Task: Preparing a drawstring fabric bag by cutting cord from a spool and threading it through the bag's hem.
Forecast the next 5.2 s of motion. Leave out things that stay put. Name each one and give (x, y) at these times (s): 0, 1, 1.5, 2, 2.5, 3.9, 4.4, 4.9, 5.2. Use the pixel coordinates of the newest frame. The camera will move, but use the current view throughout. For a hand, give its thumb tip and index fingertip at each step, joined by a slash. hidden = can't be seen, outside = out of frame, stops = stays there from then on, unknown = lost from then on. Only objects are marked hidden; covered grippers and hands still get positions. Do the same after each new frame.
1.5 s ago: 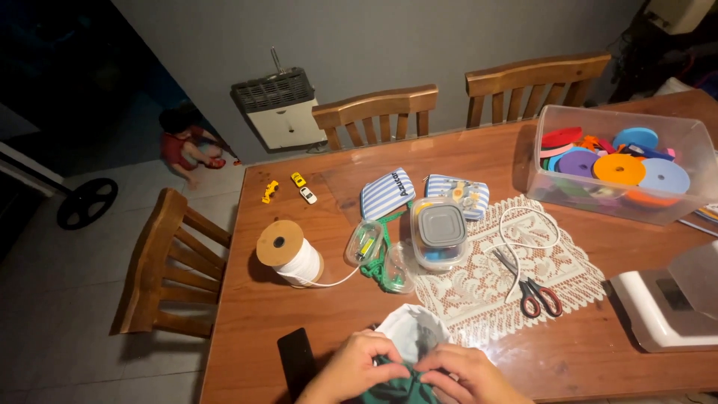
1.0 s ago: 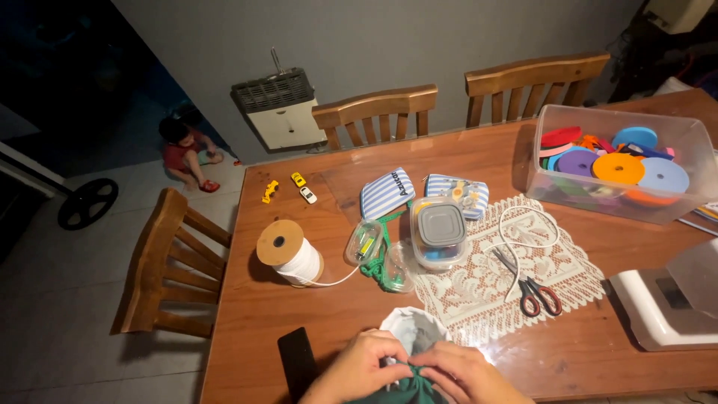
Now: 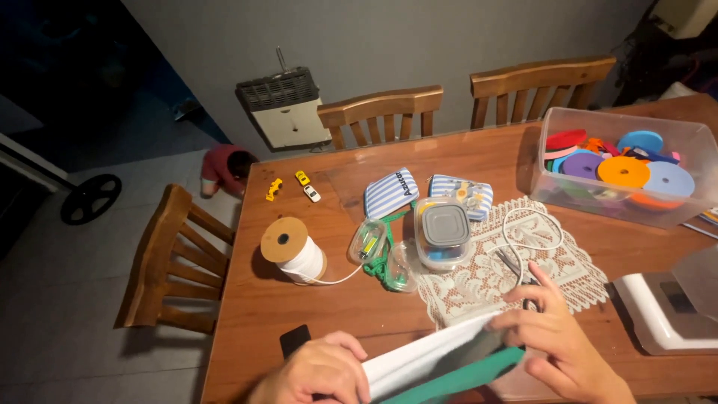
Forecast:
green and white Hulk fabric bag: (443, 366) (418, 364) (426, 364) (432, 363) (429, 368) (474, 337) (543, 325) (475, 341) (484, 343)
white drawstring cord: hidden (399, 389) (411, 386) (416, 375) (421, 378) (344, 330) (389, 335) (393, 361) (410, 387)
small metal safety pin: hidden hidden hidden hidden hidden (299, 328) (323, 325) (362, 343) (380, 351)
left hand: (344, 401)/outside (428, 368)/(422, 368) (420, 357)/(421, 362) (424, 342)/(427, 352) (425, 344)/(429, 352) (286, 330)/(291, 329) (310, 327)/(314, 331) (380, 369)/(381, 373) (403, 367)/(404, 373)
right hand: (528, 356)/(511, 355) (444, 377)/(433, 367) (454, 357)/(445, 357) (458, 352)/(455, 344) (452, 357)/(454, 349) (533, 354)/(546, 339) (647, 369)/(645, 377) outside/(453, 387) (407, 369)/(406, 366)

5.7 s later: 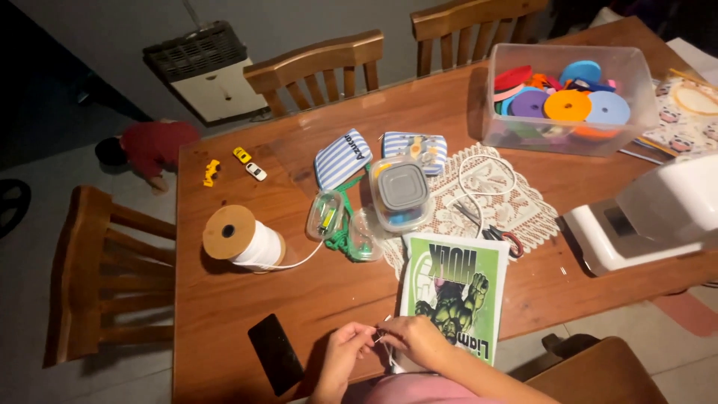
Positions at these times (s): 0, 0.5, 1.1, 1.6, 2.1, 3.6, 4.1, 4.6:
green and white Hulk fabric bag: (452, 299) (452, 299) (452, 299) (450, 297) (448, 292) (430, 301) (408, 303) (426, 333)
white drawstring cord: (388, 350) (391, 349) (391, 341) (395, 338) (393, 331) (455, 312) (500, 352) (449, 327)
small metal safety pin: (377, 333) (380, 328) (345, 310) stops
left hand: (369, 333)/(374, 333) (377, 328)/(378, 334) (344, 313)/(341, 312) (387, 319)/(392, 333) (389, 304)/(395, 298) (466, 315)/(470, 316) (465, 357)/(471, 351) (448, 341)/(448, 340)
right hand: (378, 338)/(388, 339) (380, 333)/(386, 336) (389, 333)/(391, 334) (404, 339)/(396, 328) (413, 343)/(407, 340) (498, 322)/(472, 303) (602, 378)/(557, 330) (470, 359)/(453, 342)

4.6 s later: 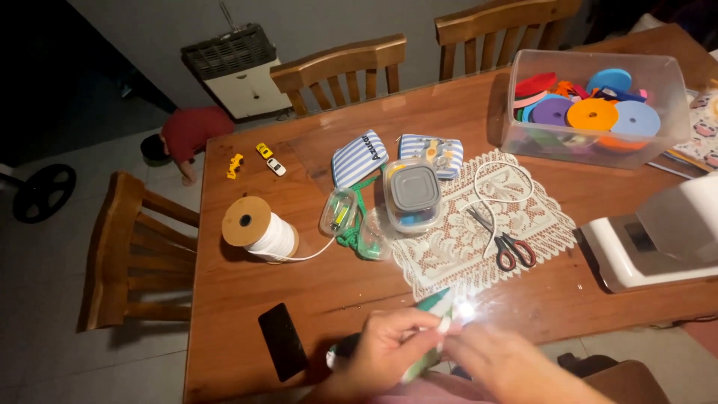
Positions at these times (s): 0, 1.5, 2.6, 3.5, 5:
green and white Hulk fabric bag: (421, 331) (408, 350) (408, 353) (388, 355) (407, 368)
white drawstring cord: (444, 328) (405, 333) (403, 315) (406, 340) hidden
left hand: (439, 339)/(440, 338) (411, 330)/(413, 329) (408, 324)/(413, 313) (412, 344)/(411, 340) (427, 360)/outside
right hand: (464, 361)/(449, 344) (418, 334)/(428, 334) (412, 330)/(410, 315) (412, 358)/(413, 333) outside

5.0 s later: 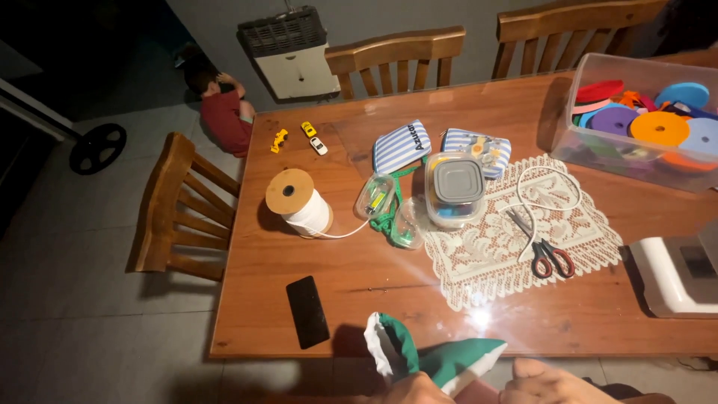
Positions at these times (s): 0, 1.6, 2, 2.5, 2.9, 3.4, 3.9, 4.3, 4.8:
green and white Hulk fabric bag: (432, 357) (468, 336) (497, 333) (469, 324) (502, 334) (468, 320) stops
cut length of white cord: (545, 200) (545, 200) (545, 200) (545, 200) (545, 200) (545, 200) (539, 190) (506, 227) (496, 240)
small metal safety pin: (378, 288) (378, 288) (378, 288) hidden hidden hidden hidden (384, 288) (431, 303)
left hand: (455, 352)/outside (434, 383)/(438, 389) (445, 355)/(449, 362) (397, 346)/(383, 341) (418, 342)/(414, 340) (405, 256)/(406, 237) (377, 296)/(373, 285) (379, 291)/(382, 288) (432, 306)/(431, 300)
right hand: outside (498, 355)/(504, 382) (533, 350)/(562, 307) (537, 351)/(553, 329) (593, 343)/(592, 338) (529, 248)/(521, 237) (526, 219)/(538, 224) (461, 284)/(463, 275) (429, 312)/(428, 307)

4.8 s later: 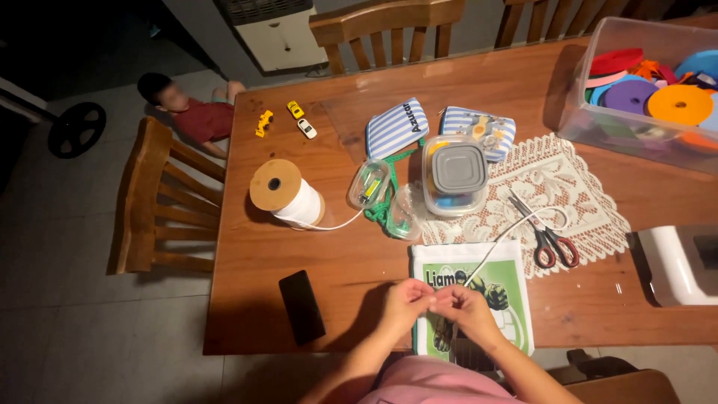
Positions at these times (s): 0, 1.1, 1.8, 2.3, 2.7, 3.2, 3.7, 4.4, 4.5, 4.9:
cut length of white cord: (505, 235) (522, 252) (507, 283) (561, 335) (564, 339) (560, 336) (563, 337) (561, 339) (561, 338) (555, 337)
small metal safety pin: (433, 296) (469, 289) (500, 321) (488, 313) (489, 325) (491, 327) (494, 330) stops
left hand: (434, 300)/(433, 294) (467, 302)/(475, 304) (463, 291)/(461, 290) (486, 314)/(490, 305) (485, 320)/(492, 313) (483, 318)/(489, 314) (480, 315)/(486, 314) (484, 326)/(488, 323) (483, 325)/(487, 323) (487, 330)/(491, 329)
right hand: (431, 307)/(431, 302) (471, 332)/(468, 329) (509, 324)/(503, 312) (492, 326)/(498, 320) (497, 340)/(502, 334) (496, 340)/(497, 339) (496, 346)/(497, 343) (489, 344)/(496, 342) stops

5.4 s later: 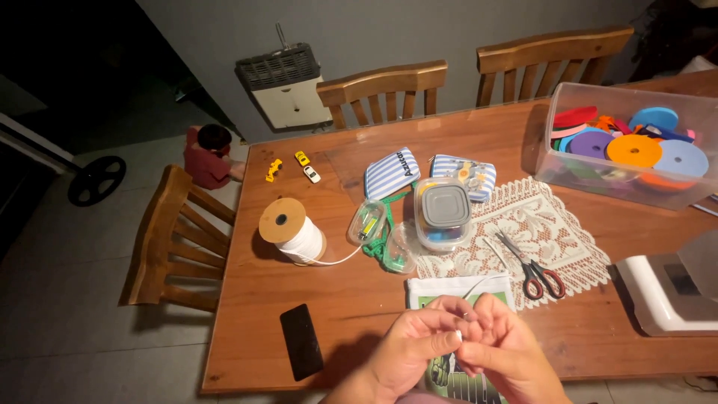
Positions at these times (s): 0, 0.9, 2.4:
left hand: (461, 337)/(473, 336) (453, 334)/(463, 335) (414, 303)/(417, 273)
right hand: (462, 351)/(487, 334) (448, 357)/(484, 336) (609, 288)/(612, 288)

